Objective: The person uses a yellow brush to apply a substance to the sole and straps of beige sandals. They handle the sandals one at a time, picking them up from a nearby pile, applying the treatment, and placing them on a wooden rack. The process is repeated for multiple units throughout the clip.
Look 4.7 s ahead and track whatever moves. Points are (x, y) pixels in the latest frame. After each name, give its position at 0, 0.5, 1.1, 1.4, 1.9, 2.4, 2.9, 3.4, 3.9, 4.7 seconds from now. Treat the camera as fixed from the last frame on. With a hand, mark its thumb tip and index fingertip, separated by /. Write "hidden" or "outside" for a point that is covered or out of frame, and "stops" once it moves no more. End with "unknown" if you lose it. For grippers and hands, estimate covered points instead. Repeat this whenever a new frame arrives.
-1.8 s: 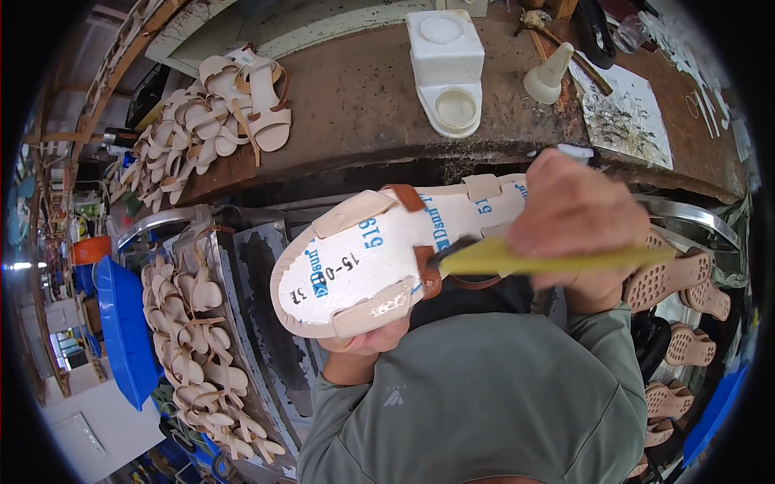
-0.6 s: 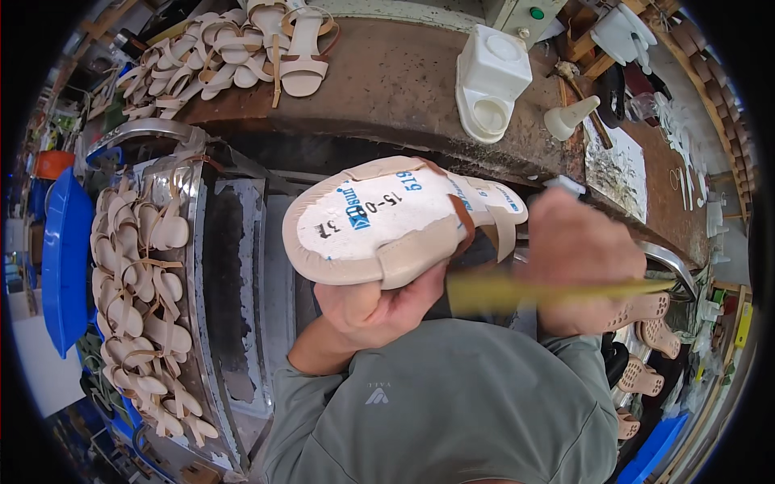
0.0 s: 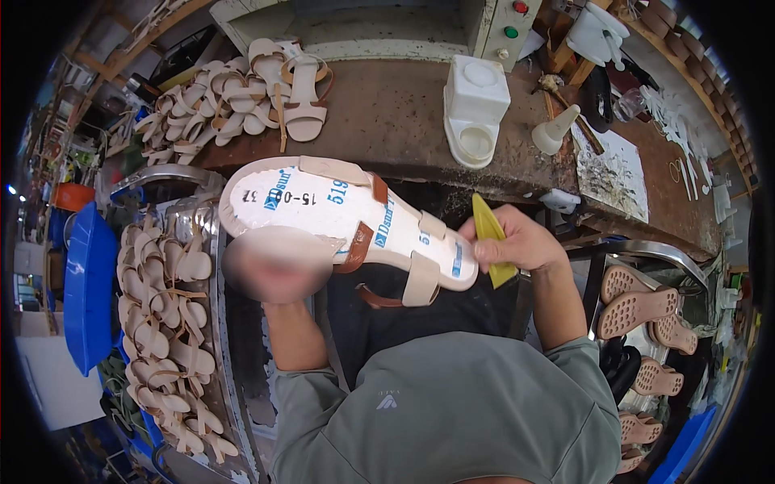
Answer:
yellow brush: (492, 242) (477, 234) (517, 149) (498, 152) (510, 146) (511, 186) (530, 237) (535, 271) (543, 250) (548, 309)
beige sandal with blue-printed sole: (351, 223) (368, 165) (377, 166) (394, 157) (422, 146) (434, 165) (441, 183) (436, 198) (435, 202) (426, 198)
left hand: (321, 256)/(308, 232) (404, 221)/(410, 165) (378, 192)/(389, 191) (394, 184)/(406, 196) (431, 181)/(439, 198) (450, 233)/(445, 244) (457, 268)/(451, 274) (445, 284)/(444, 287) (445, 296)/(444, 292) (447, 296)/(438, 294)
right hand: (468, 251)/(455, 248) (456, 213)/(455, 232) (515, 145)/(507, 147) (489, 153)/(488, 148) (505, 148)/(502, 142) (499, 198)/(507, 176) (517, 249)/(523, 227) (525, 284)/(529, 262) (531, 259)/(530, 245) (535, 308)/(537, 292)

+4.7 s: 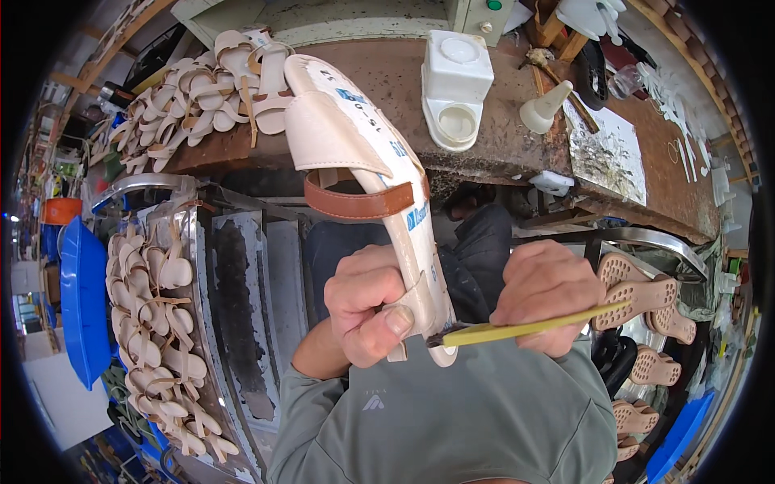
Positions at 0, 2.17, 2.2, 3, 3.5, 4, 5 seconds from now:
yellow brush: (527, 328) (414, 203) (413, 183) hidden outside (480, 42) (415, 181)
beige sandal with blue-printed sole: (381, 203) (298, 94) (299, 82) hidden hidden hidden hidden
left hand: (407, 317)/(403, 310) (274, 174)/(306, 164) (274, 160)/(302, 147) unknown
right hand: (513, 325)/(514, 310) (377, 189)/(373, 206) (374, 176)/(373, 193) unknown

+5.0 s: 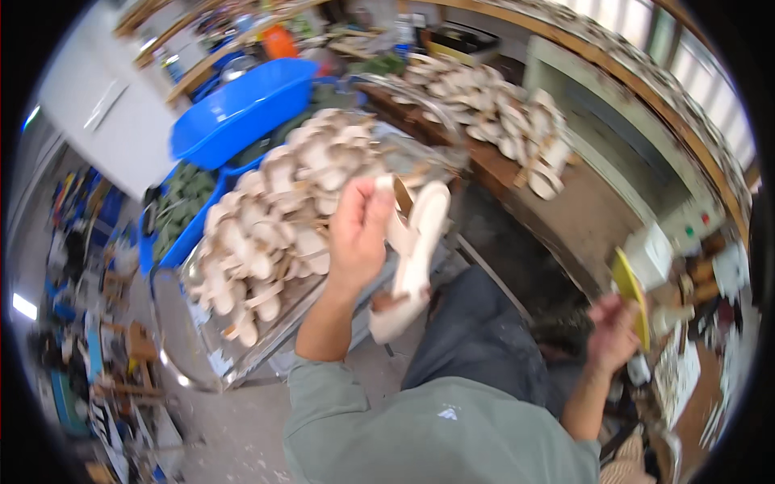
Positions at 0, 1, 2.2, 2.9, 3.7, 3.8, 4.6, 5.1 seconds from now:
yellow brush: (632, 298) (643, 292) (650, 329) (634, 304) (646, 313) (645, 324) (634, 383) (638, 398)
beige sandal with plain sole stamped 15-001: (412, 257) (579, 329) (608, 320) (549, 305) (619, 289) (620, 295) (623, 322) (616, 341)
left hand: (384, 195)/(391, 194) (578, 301)/(593, 315) (603, 292)/(616, 300) (546, 279)/(558, 294) (616, 261)/(628, 276) (616, 267)/(628, 278) (622, 289)/(635, 299) (619, 308)/(629, 310)
right hand: (632, 304)/(629, 279) (637, 288)/(643, 274) (642, 331)/(647, 322) (631, 297)/(630, 296) (638, 314)/(645, 305) (638, 325)/(645, 316) (624, 386)/(634, 375) (631, 400)/(637, 391)

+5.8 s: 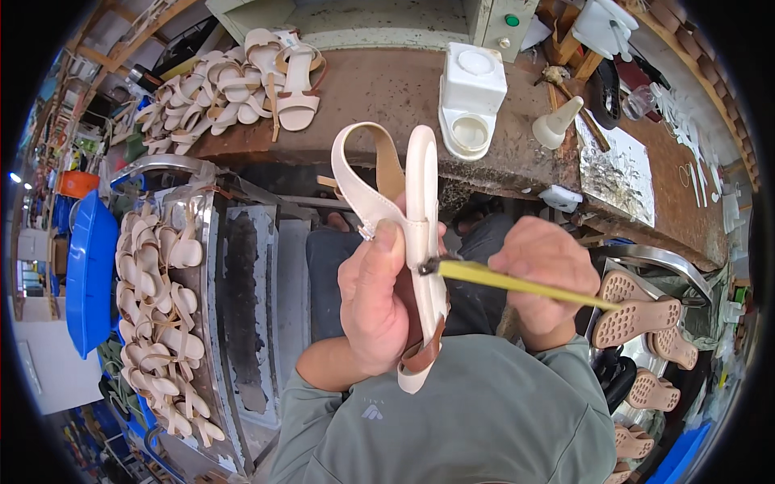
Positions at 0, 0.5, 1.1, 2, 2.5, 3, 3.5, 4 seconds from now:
yellow brush: (518, 283) (511, 216) (469, 216) (486, 267) (517, 299) (498, 145) (500, 144) (476, 240)
beige sandal with plain sole stamped 15-001: (420, 257) (427, 223) (333, 161) (335, 244) (331, 224) (351, 143) (349, 150) (335, 181)
left hand: (376, 227)/(429, 208) (380, 198)/(440, 187) (270, 158)/(288, 111) (409, 276)/(420, 259) (405, 251)/(413, 228) (358, 150)/(365, 140) (381, 178)/(383, 169) (396, 237)/(394, 216)
right hand: (493, 295)/(510, 269) (507, 223)/(501, 208) (453, 205)/(444, 222) (468, 273)/(465, 252) (505, 306)/(505, 273) (487, 144)/(486, 140) (492, 139)/(491, 144) (461, 256)/(465, 223)

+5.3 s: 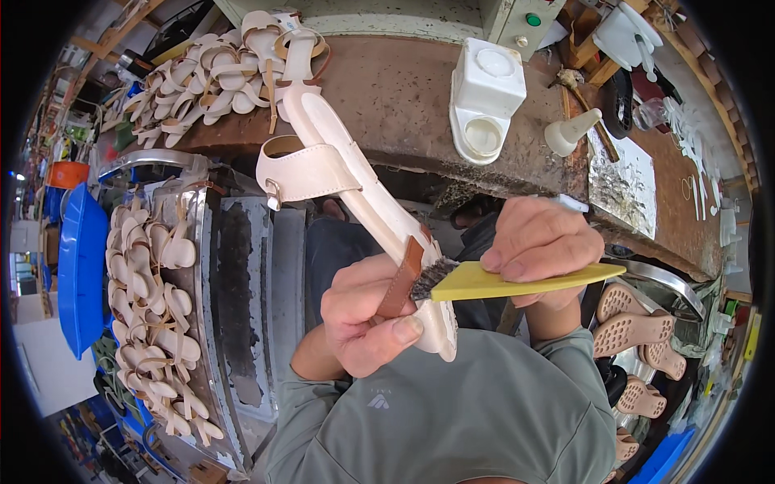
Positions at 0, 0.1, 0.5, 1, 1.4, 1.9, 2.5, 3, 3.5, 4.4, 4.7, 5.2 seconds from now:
yellow brush: (515, 281) (516, 279) (522, 229) (511, 308) (512, 320) (550, 335) (493, 198) (527, 147) (512, 149) (505, 333) (505, 309) (538, 350)
beige sandal with plain sole stamped 15-001: (373, 218) (376, 219) (359, 218) (354, 221) (309, 231) (320, 228) (371, 238) (354, 210) (404, 197) (409, 229) (412, 246) (422, 253)
left hand: (413, 321)/(407, 319) (414, 322)/(408, 321) (402, 320)/(397, 319) (370, 302)/(384, 289) (335, 300)/(311, 214) (335, 290)/(335, 209) (292, 243)/(308, 205) (349, 247)/(345, 222) (404, 221)/(411, 202) (425, 271)/(442, 232) (411, 289)/(431, 238) (400, 288)/(398, 244)
right hand: (508, 307)/(510, 276) (509, 302)/(514, 272) (512, 243)/(510, 229) (495, 331)/(494, 305) (491, 344)/(497, 314) (568, 347)/(546, 304) (481, 155)/(474, 181) (528, 141)/(516, 140) (502, 147)/(499, 149) (496, 347)/(503, 325) (501, 353)/(501, 336) (530, 341)/(524, 335)

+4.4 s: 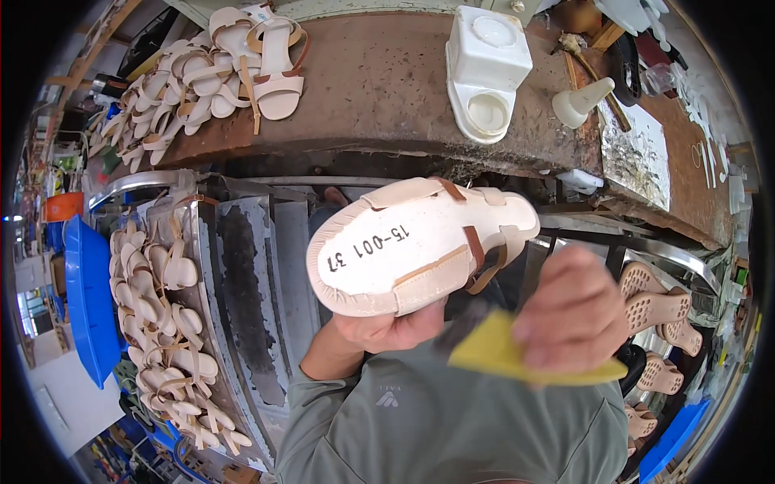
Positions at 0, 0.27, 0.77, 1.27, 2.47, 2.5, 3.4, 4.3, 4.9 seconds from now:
yellow brush: (530, 357) (530, 330) (564, 375) (619, 335) (520, 414) (532, 383) (511, 238) (534, 124) (530, 133)
beige sandal with plain sole stamped 15-001: (418, 242) (423, 265) (435, 269) (435, 265) (363, 287) (365, 287) (332, 176) (353, 146) (401, 144)
left hand: (440, 287)/(457, 246) (425, 308)/(446, 261) (413, 306)/(406, 267) (417, 305)/(418, 278) (403, 307)/(399, 289) (401, 309)/(394, 290) (290, 255)/(225, 176) (362, 182)/(384, 176) (400, 186)/(427, 197)
right hand: (520, 370)/(528, 352) (525, 376)/(526, 363) (556, 365)/(551, 361) (594, 365)/(604, 341) (503, 410)/(504, 404) (505, 411)/(509, 404) (498, 207)/(484, 225) (528, 123)/(522, 115) (523, 130)/(517, 133)

